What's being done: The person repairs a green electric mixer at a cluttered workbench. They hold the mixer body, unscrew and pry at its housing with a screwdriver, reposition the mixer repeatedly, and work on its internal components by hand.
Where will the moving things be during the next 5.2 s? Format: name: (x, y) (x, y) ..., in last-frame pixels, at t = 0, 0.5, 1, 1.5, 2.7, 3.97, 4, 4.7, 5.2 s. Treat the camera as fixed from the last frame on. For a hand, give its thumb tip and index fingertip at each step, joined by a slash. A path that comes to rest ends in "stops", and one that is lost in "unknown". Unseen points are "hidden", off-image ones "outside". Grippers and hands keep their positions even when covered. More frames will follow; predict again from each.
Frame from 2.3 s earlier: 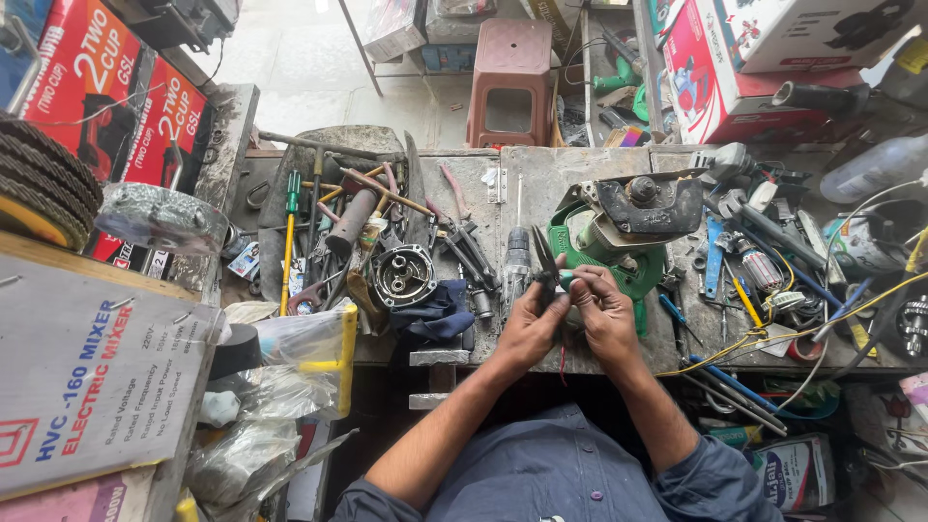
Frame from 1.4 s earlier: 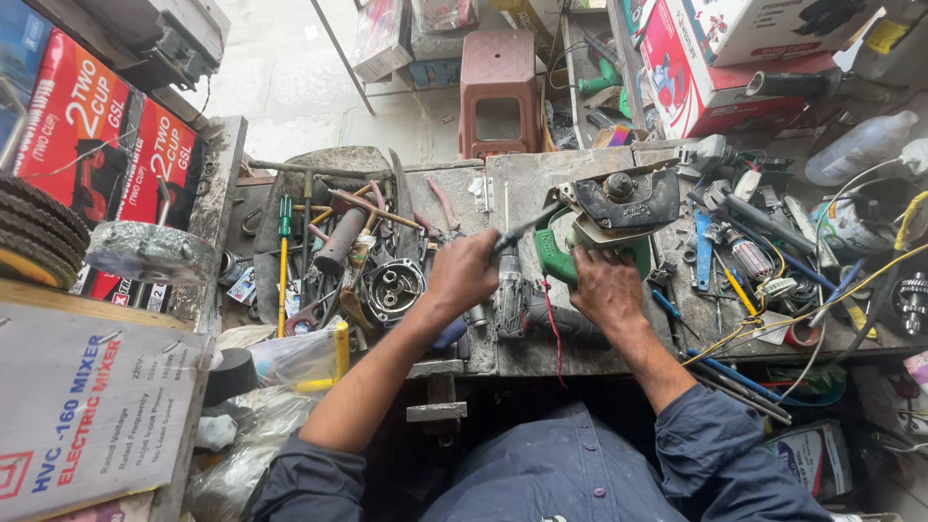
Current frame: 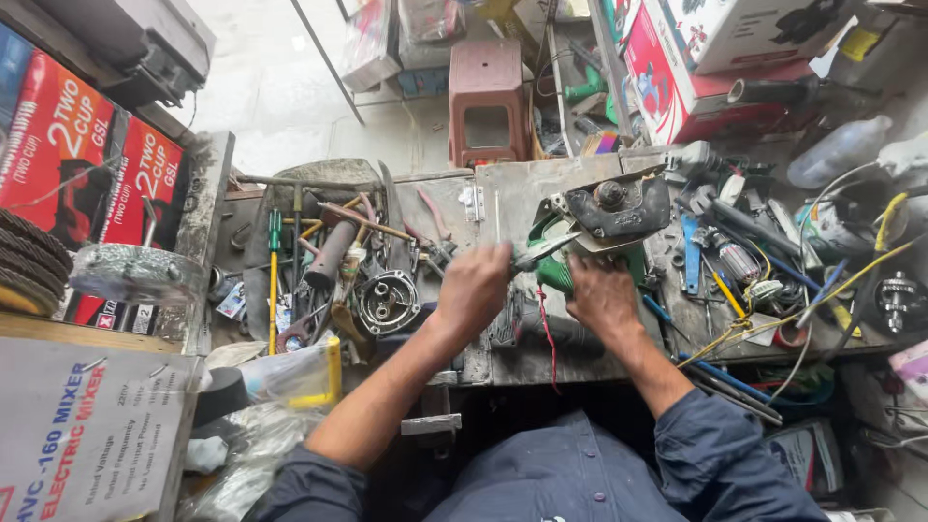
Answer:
green electric cutter (mixer body): (597, 235) (596, 234) (598, 237) (599, 236) (585, 222) (590, 201) (590, 202) (567, 233) (575, 232)
pliers with teal handles: (531, 255) (499, 257) (496, 264) (470, 289) hidden (462, 310) stops
left hand: (501, 261)/(503, 251) (477, 279)/(477, 271) (497, 280)/(490, 266) (463, 313)/(449, 293) (570, 246)/(609, 188) (553, 234)/(548, 207) (555, 238)/(550, 211) (583, 271)/(575, 259) (614, 273)/(627, 282)
right hand: (574, 304)/(574, 257) (573, 313)/(573, 264) (578, 300)/(577, 262) (553, 293)/(559, 255) (596, 241)/(607, 212) (633, 225)/(650, 159) (631, 222)/(647, 159) (573, 214)/(573, 164) (570, 180)/(564, 158)

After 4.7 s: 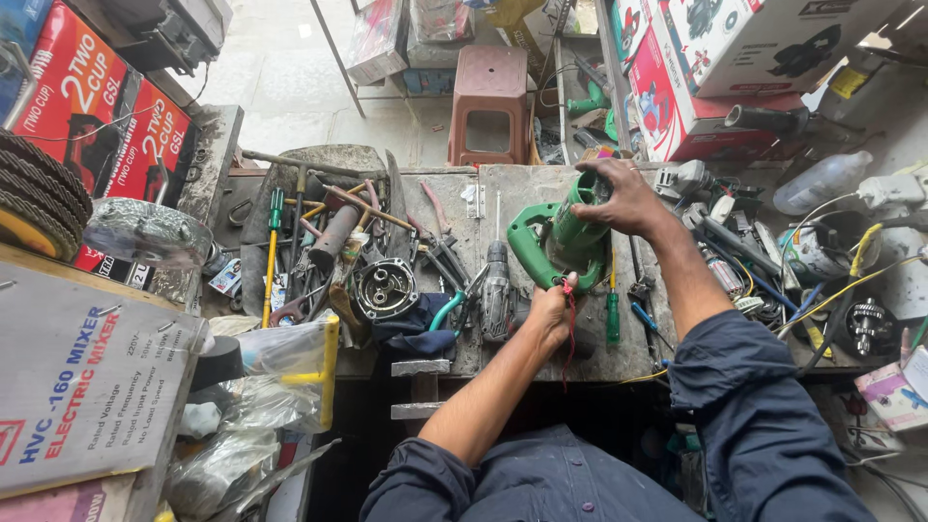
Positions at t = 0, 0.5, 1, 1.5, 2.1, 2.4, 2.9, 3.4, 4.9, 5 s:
left hand: (579, 272)/(571, 261) (608, 277)/(620, 287) (527, 273)/(527, 264) (532, 299)/(525, 294) (529, 294)/(530, 287) (529, 293)/(531, 286) (531, 292)/(529, 285) (529, 294)/(529, 281) (530, 279)/(533, 274) (522, 261)/(526, 255)
right hand: (575, 215)/(578, 167) (575, 180)/(571, 160) (630, 268)/(633, 246) (574, 313)/(579, 305) (580, 311)/(596, 304) (629, 287)/(628, 283) (609, 278)/(605, 273) stops

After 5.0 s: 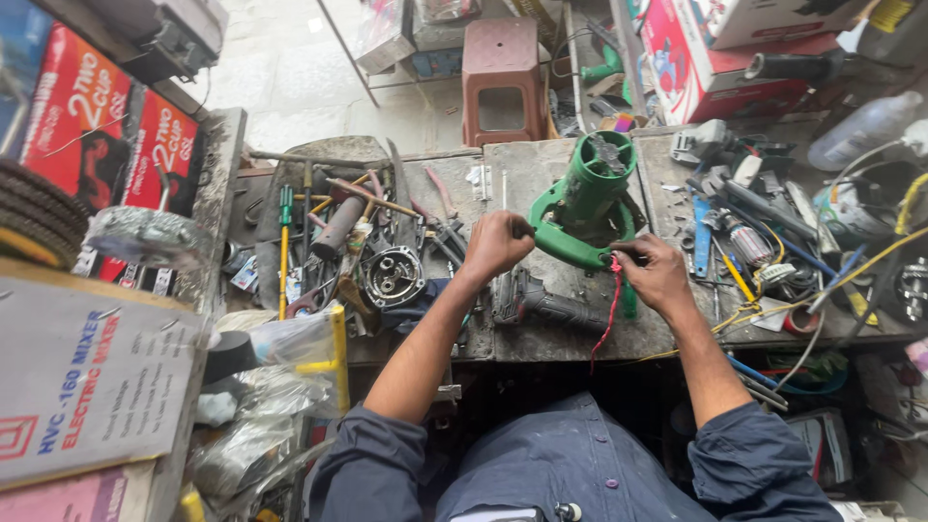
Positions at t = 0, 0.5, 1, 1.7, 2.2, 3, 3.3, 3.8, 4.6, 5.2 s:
grey and black cordless drill: (522, 296) (522, 296) (522, 296) (522, 296) (522, 296) (522, 296) (522, 296) (522, 296) (522, 296) (506, 285)
left hand: (526, 240)/(530, 233) (534, 221)/(539, 221) (537, 223)/(540, 222) (538, 236)/(542, 226) (538, 232)/(540, 223) (537, 231)/(536, 224) (535, 229)/(535, 224) (537, 229)/(536, 224) (534, 230)/(539, 223) (504, 188)/(500, 184)
right hand: (619, 257)/(615, 246) (615, 254)/(620, 250) (614, 252)/(622, 252) (615, 254)/(623, 252) (622, 255)/(623, 250) (616, 255)/(616, 250) (615, 255)/(615, 248) (612, 254)/(620, 257) (603, 289)/(603, 285) (540, 318)/(541, 269)

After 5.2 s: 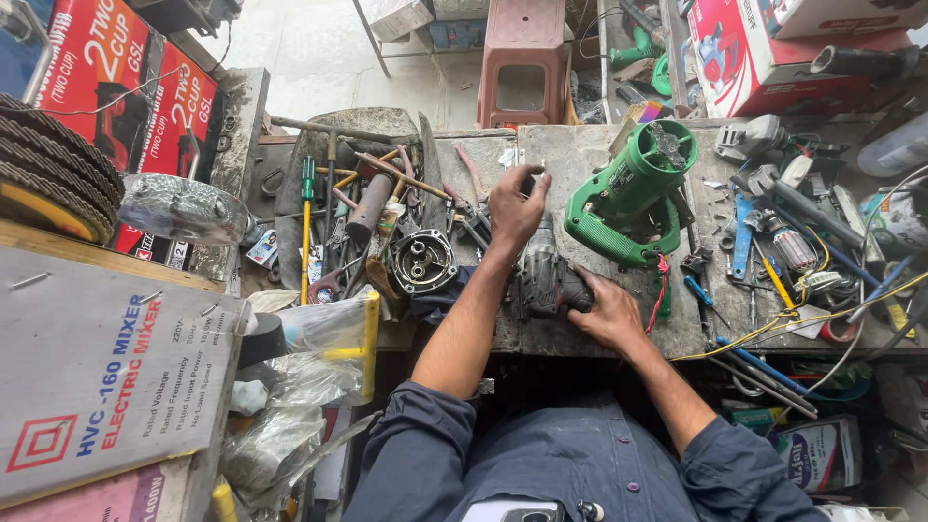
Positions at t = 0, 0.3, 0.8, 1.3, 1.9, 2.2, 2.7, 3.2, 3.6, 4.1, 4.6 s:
grey and black cordless drill: (545, 278) (582, 245) (560, 230) (521, 219) (547, 247) (540, 244) (509, 250) stops
left hand: (548, 176)/(543, 171) (525, 157)/(527, 158) (547, 182)/(584, 179) (506, 165)/(534, 173) (550, 191)/(561, 206) (544, 180)/(549, 191) (521, 209)/(498, 190) (531, 212)/(507, 202) (529, 213)/(505, 200) stops
right hand: (572, 313)/(576, 262) (582, 290)/(582, 264) (563, 277)/(582, 218) (709, 284)/(710, 273) (623, 307)/(624, 299) (687, 263)/(692, 252) (604, 175)/(584, 177) (599, 155)/(586, 156) (586, 162)/(580, 161) (586, 162)/(578, 155) (583, 178)/(584, 174)

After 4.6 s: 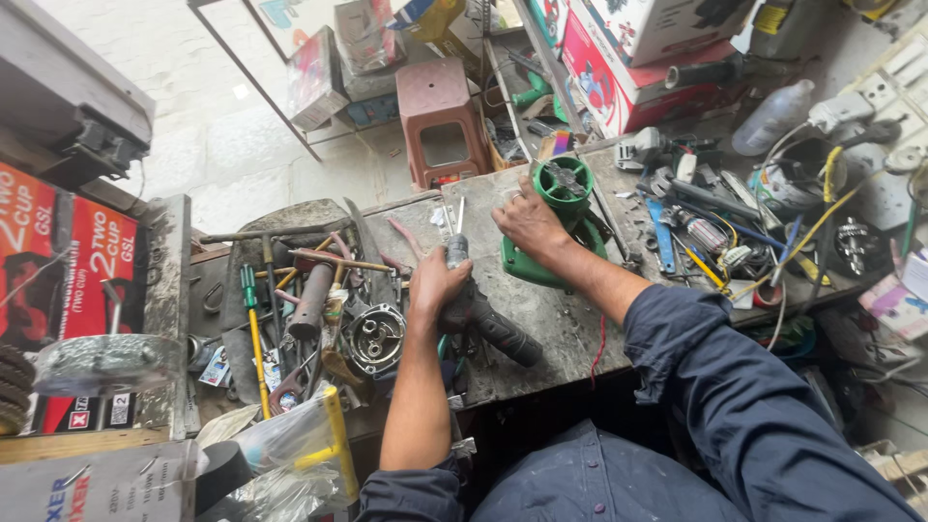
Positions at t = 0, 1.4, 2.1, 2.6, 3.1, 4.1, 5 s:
small yellow screwdriver: (694, 264) (694, 264) (676, 261) (687, 260) (680, 253) (510, 240) (506, 242)
left hand: (469, 262)/(444, 250) (517, 269)/(505, 247) (519, 267)/(506, 242) (518, 268)/(505, 245) (517, 270)/(505, 245) (515, 271)/(512, 255) (515, 271)/(512, 256)
right hand: (508, 219)/(508, 215) (695, 281)/(703, 272) (693, 278)/(708, 276) (700, 272)/(709, 257) (689, 264)/(694, 255) (537, 219)/(546, 207) (530, 220)/(544, 211)

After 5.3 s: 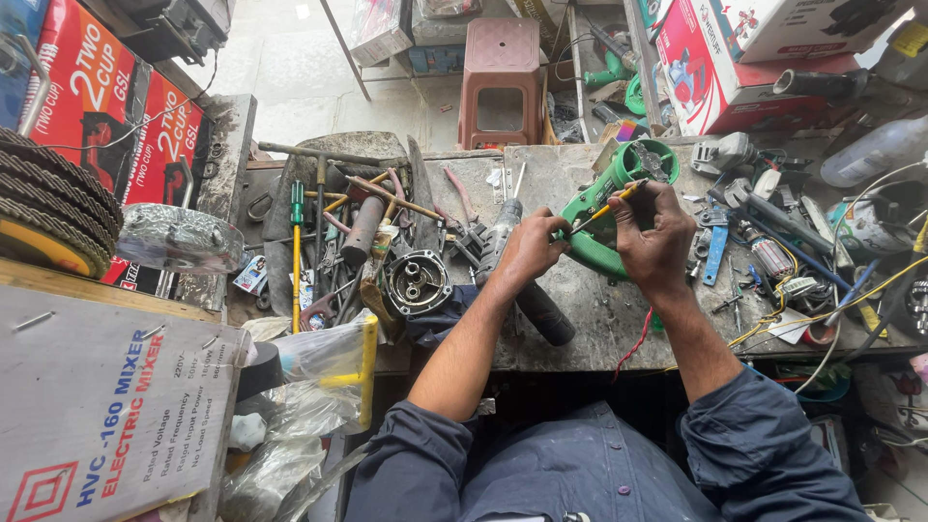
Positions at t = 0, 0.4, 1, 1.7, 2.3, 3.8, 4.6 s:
small yellow screwdriver: (608, 207) (613, 203) (601, 201) (608, 192) (608, 191) (548, 163) (548, 221)
long screwdriver with green handle and yellow shaft: (655, 322) (655, 322) (655, 322) (655, 322) (655, 322) (656, 291) (701, 280)
left hand: (569, 250)/(569, 233) (568, 249)/(569, 233) (573, 246)/(571, 227) (578, 232)/(583, 223) (579, 231)/(582, 222) (550, 214)/(545, 218) (543, 235)/(539, 230)
right hand: (613, 199)/(629, 192) (616, 192)/(637, 189) (590, 200)/(614, 196) (583, 202)/(605, 192) (584, 207)/(598, 197) (656, 318)/(674, 307) (723, 305)/(731, 301)

